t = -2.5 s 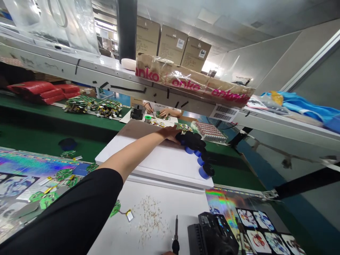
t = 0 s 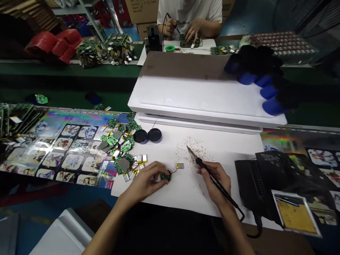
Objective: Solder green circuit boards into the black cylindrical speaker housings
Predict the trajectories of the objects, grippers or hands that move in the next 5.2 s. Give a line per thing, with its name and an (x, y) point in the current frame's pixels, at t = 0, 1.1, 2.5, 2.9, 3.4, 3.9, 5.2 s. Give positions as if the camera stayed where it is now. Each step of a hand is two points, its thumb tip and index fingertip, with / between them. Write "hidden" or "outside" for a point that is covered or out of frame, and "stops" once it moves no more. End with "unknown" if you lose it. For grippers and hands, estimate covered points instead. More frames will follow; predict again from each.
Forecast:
black soldering iron: (205, 169) (222, 172) (203, 173) (204, 172) (210, 172) (211, 169) (217, 173)
black cylindrical speaker housing: (155, 135) (153, 135) (186, 169) (185, 169) (188, 167) stops
green circuit board with battery: (165, 176) (197, 174) (186, 176) (188, 174) (189, 173) stops
left hand: (168, 180)/(169, 176) (161, 139)/(155, 127) (182, 163)/(179, 167) (182, 162)/(178, 164) (187, 169)/(184, 170) (188, 173)/(187, 174) (185, 174)/(185, 175)
right hand: (202, 169)/(203, 164) (193, 183)/(206, 172) (184, 182)/(189, 173) (188, 181)/(189, 173) (191, 180)/(194, 172) (193, 173)/(199, 168) (201, 178)/(204, 172)

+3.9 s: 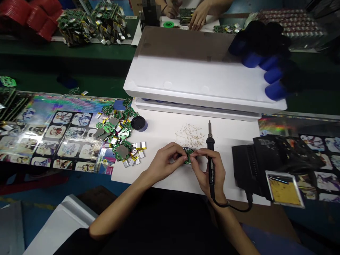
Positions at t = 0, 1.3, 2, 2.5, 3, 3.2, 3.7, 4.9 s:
black soldering iron: (210, 153) (217, 157) (236, 171) (226, 177) (220, 177) (219, 177) (229, 178) (214, 162)
right hand: (192, 157)/(199, 152) (200, 162)/(203, 156) (238, 167)/(236, 166) (221, 175)/(223, 174) (214, 174)/(217, 174) (214, 175)/(216, 175) (226, 176)/(229, 176) (206, 165)/(203, 157)

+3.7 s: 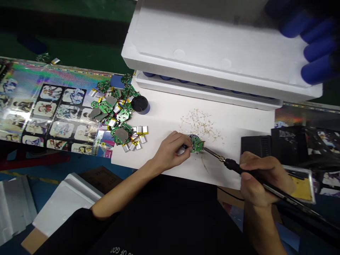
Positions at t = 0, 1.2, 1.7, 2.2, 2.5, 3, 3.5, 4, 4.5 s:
black soldering iron: (243, 171) (225, 153) (231, 189) (224, 186) (223, 186) (227, 190) (247, 187) (232, 156) (210, 145)
black cylindrical speaker housing: (194, 141) (195, 141) (197, 142) (196, 143) (196, 143) (197, 143) (196, 140) (170, 150) (78, 24)
green circuit board with battery: (197, 145) (199, 144) (200, 146) (199, 146) (199, 146) (200, 146) (200, 144) (177, 151) (61, 7)
left hand: (191, 147)/(191, 149) (194, 146)/(193, 149) (192, 144)/(191, 149) (192, 144)/(191, 149) (192, 144)/(190, 149) (192, 144)/(190, 149) (195, 148)/(192, 147) (170, 161)/(166, 155) (96, 49)/(82, 51)
right hand: (240, 169)/(243, 168) (215, 155)/(213, 147) (229, 188)/(226, 179) (218, 183)/(217, 177) (218, 184)/(217, 177) (223, 188)/(221, 181) (248, 186)/(250, 180) (230, 157)/(231, 151) (205, 143)/(206, 137)

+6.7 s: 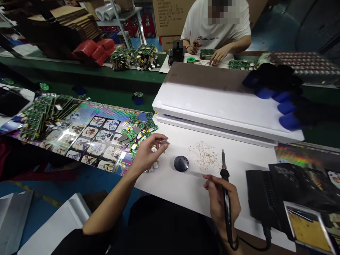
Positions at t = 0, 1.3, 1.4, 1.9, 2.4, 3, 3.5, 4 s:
black soldering iron: (226, 187) (234, 190) (233, 188) (234, 185) (236, 182) (210, 175) (218, 173) (216, 169)
black cylindrical speaker housing: (181, 164) (181, 164) (181, 164) (181, 164) (194, 165) (195, 163) stops
green circuit board with battery: hidden (206, 169) (206, 169) (211, 179) (213, 172) (195, 169) stops
left hand: (167, 145)/(166, 141) (209, 174)/(196, 170) (209, 175)/(197, 172) (174, 170)/(179, 153) (196, 172)/(196, 167) (195, 166)/(192, 167) (195, 167)/(191, 168) (196, 169)/(193, 169)
right hand: (209, 185)/(213, 180) (199, 183)/(223, 180) (198, 183)/(221, 179) (208, 187)/(221, 176) (210, 183)/(222, 173) (196, 177)/(197, 167) (201, 175)/(205, 168) (199, 169)/(204, 164)

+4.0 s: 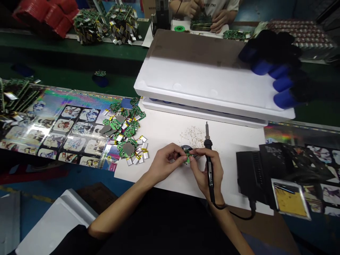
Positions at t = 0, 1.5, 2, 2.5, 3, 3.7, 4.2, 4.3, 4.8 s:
black soldering iron: (209, 155) (228, 164) (222, 175) (215, 175) (215, 175) (206, 159) (208, 156) (209, 156) (230, 170)
right hand: (191, 156)/(197, 151) (227, 167)/(229, 156) (217, 172)/(217, 170) (210, 172)/(210, 169) (211, 171)/(211, 170) (187, 167)/(193, 155) (192, 162)/(195, 151) (192, 161)/(195, 150) (232, 177)/(232, 164)

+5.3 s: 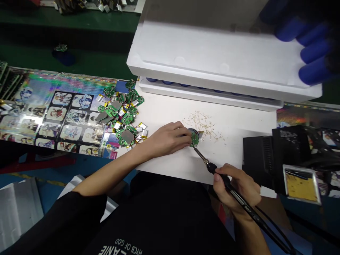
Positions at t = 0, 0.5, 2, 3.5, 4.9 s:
black soldering iron: (222, 178) (220, 178) (239, 158) (217, 149) (224, 146)
black cylindrical speaker housing: (193, 135) (193, 135) (184, 139) (105, 60) (99, 50)
green circuit board with battery: (194, 139) (194, 139) (187, 144) (118, 60) (98, 42)
left hand: (191, 144)/(190, 145) (191, 144)/(190, 145) (181, 148)/(179, 147) (112, 64)/(104, 56) (263, 45)/(252, 39)
right hand: (213, 172)/(216, 171) (213, 170)/(214, 170) (233, 154)/(239, 151) (212, 145)/(214, 142) (218, 144)/(217, 136)

